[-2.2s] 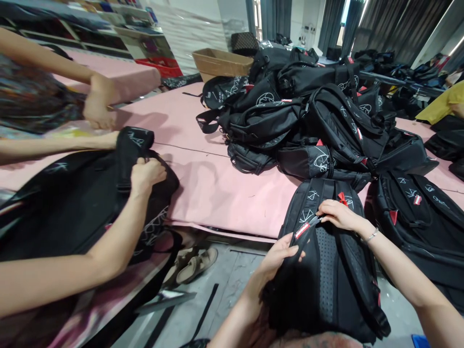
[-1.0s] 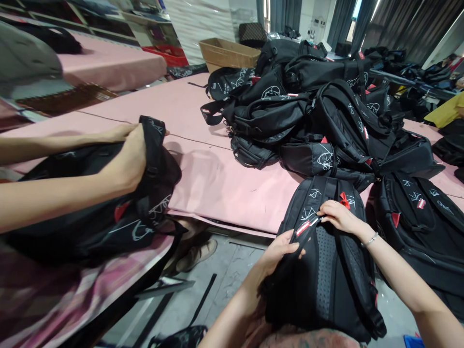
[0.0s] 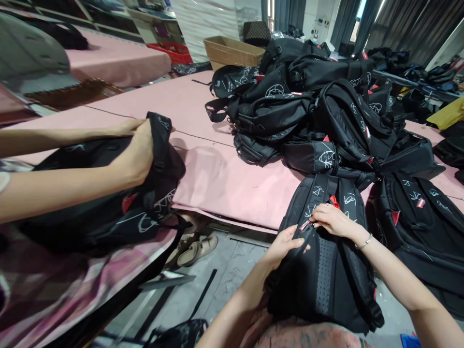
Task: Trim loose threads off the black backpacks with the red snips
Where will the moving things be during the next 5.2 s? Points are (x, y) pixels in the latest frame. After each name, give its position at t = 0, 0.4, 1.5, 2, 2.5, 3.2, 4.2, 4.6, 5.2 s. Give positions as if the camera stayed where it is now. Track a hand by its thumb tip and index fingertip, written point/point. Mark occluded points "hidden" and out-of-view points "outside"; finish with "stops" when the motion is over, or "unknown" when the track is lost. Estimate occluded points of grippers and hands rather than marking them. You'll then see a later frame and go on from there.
red thread snips: (315, 220) (322, 225) (333, 238) (333, 237) (332, 221) (328, 225) (331, 210) (329, 209) (327, 208)
left hand: (306, 241)/(308, 232) (312, 240)/(313, 228) (329, 245)/(326, 227) (327, 245)/(324, 227) (312, 247)/(310, 224) stops
right hand: (314, 225)/(312, 223) (321, 228)/(318, 226) (336, 241)/(334, 237) (334, 240)/(333, 237) (332, 224)/(332, 222) (329, 226)/(330, 228) (329, 217)/(329, 214) (327, 215)/(327, 213) (325, 215)/(325, 213)

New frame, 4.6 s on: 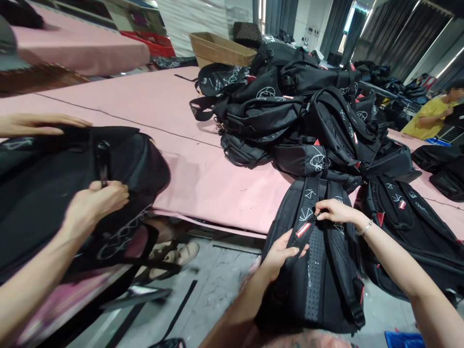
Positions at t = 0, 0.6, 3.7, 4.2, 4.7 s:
black backpack with white markings: (313, 256) (313, 254) hidden (334, 299) (327, 288)
red thread snips: (320, 213) (318, 211) hidden outside outside

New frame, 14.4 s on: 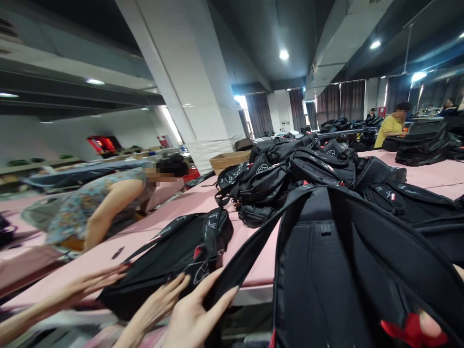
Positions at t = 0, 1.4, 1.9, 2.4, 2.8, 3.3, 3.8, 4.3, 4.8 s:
black backpack with white markings: (341, 276) (335, 273) (341, 276) (335, 266) (332, 269) (329, 263) stops
red thread snips: hidden hidden hidden (338, 225) (335, 224) (359, 279) (365, 268) hidden hidden
left hand: (235, 288)/(223, 271) (332, 247)/(333, 238) (330, 251)/(328, 246) (331, 260)/(330, 268) (337, 284)/(339, 290) (320, 278)/(326, 272) (330, 283)/(334, 282) (333, 287)/(335, 287) (334, 296)/(337, 287)

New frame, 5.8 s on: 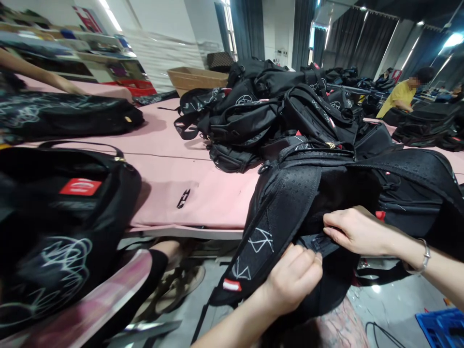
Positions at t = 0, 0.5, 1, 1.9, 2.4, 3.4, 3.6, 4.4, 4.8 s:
black backpack with white markings: (313, 237) (314, 237) (315, 247) (320, 244) (320, 246) (319, 241) (318, 243) (313, 238) (312, 237)
red thread snips: hidden hidden (336, 213) (341, 219) (345, 235) (354, 274) (347, 270) (340, 254) (338, 254)
left hand: (318, 265)/(320, 261) (314, 265)/(320, 261) (312, 246)/(328, 239) (312, 237)/(316, 241) (313, 234)/(316, 236) (299, 237)/(322, 225) (318, 229)/(335, 232) (326, 209)/(323, 209) (317, 208)/(328, 208)
right hand: (327, 231)/(335, 234) (326, 209)/(329, 222) (334, 221)/(328, 217) (339, 229)/(336, 224) (340, 238)/(338, 233) (355, 246)/(355, 247) (349, 246)/(351, 248) (345, 238)/(347, 242) (343, 236)/(345, 241)

